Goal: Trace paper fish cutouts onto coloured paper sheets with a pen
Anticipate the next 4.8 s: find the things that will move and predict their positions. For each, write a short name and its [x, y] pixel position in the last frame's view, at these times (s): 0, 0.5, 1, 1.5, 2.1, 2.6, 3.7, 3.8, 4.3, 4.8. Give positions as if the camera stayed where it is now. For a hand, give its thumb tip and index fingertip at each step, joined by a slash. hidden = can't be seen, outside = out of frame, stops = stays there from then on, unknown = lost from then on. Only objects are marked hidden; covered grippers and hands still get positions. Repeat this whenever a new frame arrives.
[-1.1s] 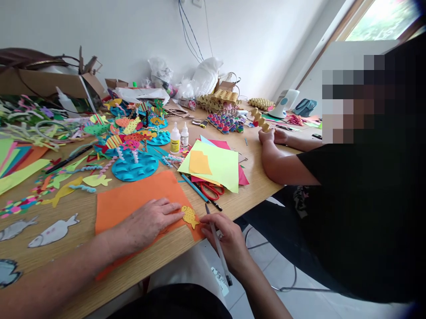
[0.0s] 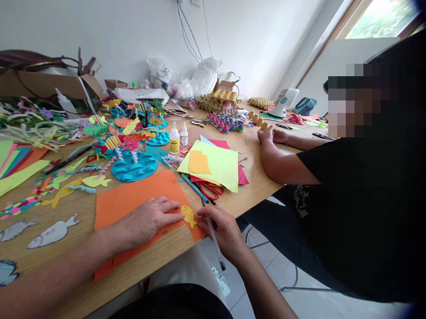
clear pen with black ends: [213, 235] [212, 237] [208, 236] [211, 234] [213, 234] [213, 234] [220, 238] [220, 237] [203, 235] [205, 234]
left hand: [168, 215]/[184, 219] [164, 216]/[183, 219] [166, 213]/[183, 216] [168, 212]/[183, 218] [168, 217]/[184, 221] [168, 210]/[183, 218] [167, 216]/[184, 222] [167, 216]/[184, 222] [169, 218]/[185, 221] [172, 207]/[184, 217]
right hand: [200, 220]/[195, 217] [198, 222]/[195, 220] [198, 220]/[192, 218] [197, 222]/[195, 218] [197, 222]/[196, 221] [198, 221]/[196, 220] [205, 221]/[202, 221] [206, 221]/[202, 221] [193, 219]/[187, 221] [193, 217]/[188, 222]

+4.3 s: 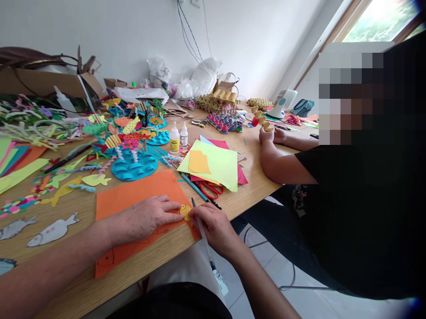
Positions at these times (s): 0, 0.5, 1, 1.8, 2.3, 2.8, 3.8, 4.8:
clear pen with black ends: [203, 234] [205, 233] [205, 232] [206, 231] [205, 229] [207, 229] [210, 226] [215, 226]
left hand: [169, 217]/[185, 220] [173, 206]/[184, 216] [171, 211]/[186, 216] [168, 212]/[185, 217] [165, 203]/[180, 206] [166, 203]/[184, 209] [170, 215]/[187, 220] [169, 215]/[187, 220]

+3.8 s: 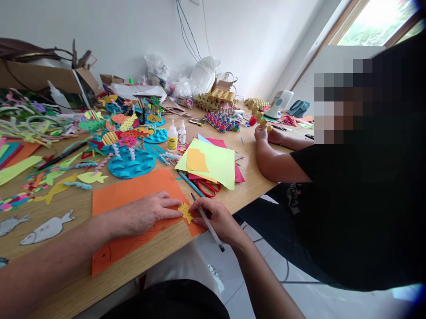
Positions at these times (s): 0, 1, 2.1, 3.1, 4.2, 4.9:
clear pen with black ends: [208, 223] [212, 223] [215, 223] [204, 204] stops
left hand: [168, 213]/[185, 217] [167, 213]/[185, 218] [172, 207]/[182, 216] [176, 203]/[186, 214] [175, 204]/[186, 212] [171, 202]/[180, 208]
right hand: [194, 221]/[191, 214] [196, 211]/[192, 212] [195, 212]/[192, 215] [188, 211]/[185, 211] stops

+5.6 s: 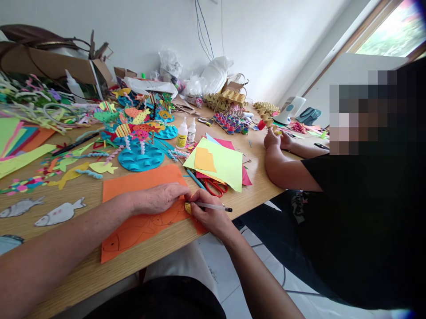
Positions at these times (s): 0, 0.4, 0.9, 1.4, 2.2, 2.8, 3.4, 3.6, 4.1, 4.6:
clear pen with black ends: [209, 206] [221, 219] [216, 219] [215, 218] [210, 199] stops
left hand: [181, 197]/[189, 203] [180, 196]/[189, 202] [176, 209]/[188, 219] [187, 222]/[192, 223] [182, 224]/[193, 218] [182, 224]/[192, 218] [181, 222]/[193, 216] [181, 222]/[192, 215] [182, 223]/[192, 215] [180, 222]/[193, 211]
right hand: [192, 204]/[191, 205] [201, 207]/[198, 207] [198, 205]/[196, 206] [198, 206]/[196, 207] [195, 202]/[192, 202] stops

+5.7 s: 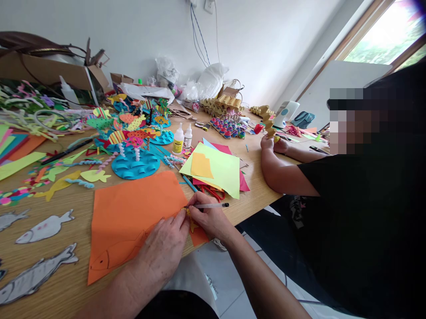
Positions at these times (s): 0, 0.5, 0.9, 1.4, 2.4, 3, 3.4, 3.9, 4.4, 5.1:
clear pen with black ends: [206, 206] [210, 208] [214, 211] [215, 213] [216, 214] [219, 218] [219, 221] [218, 226] stops
right hand: [192, 209]/[190, 210] [196, 211]/[194, 212] [199, 213]/[197, 214] [201, 213]/[199, 216] [201, 215]/[200, 216] [203, 217]/[201, 218] [204, 218]/[202, 221] [203, 223]/[199, 224] stops

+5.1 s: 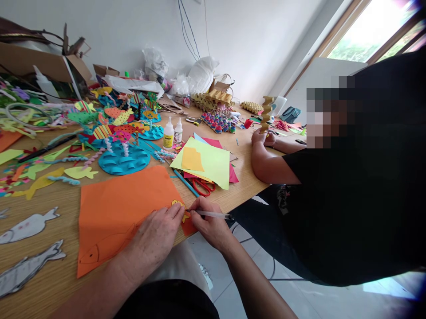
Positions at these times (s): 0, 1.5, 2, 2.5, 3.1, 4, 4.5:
clear pen with black ends: [209, 214] [208, 216] [210, 218] [214, 221] stops
left hand: [169, 221]/[182, 211] [169, 226]/[182, 223] [171, 226]/[185, 224] stops
right hand: [194, 212]/[191, 215] [193, 217]/[189, 218] [196, 217]/[192, 219] [198, 220]/[195, 222] stops

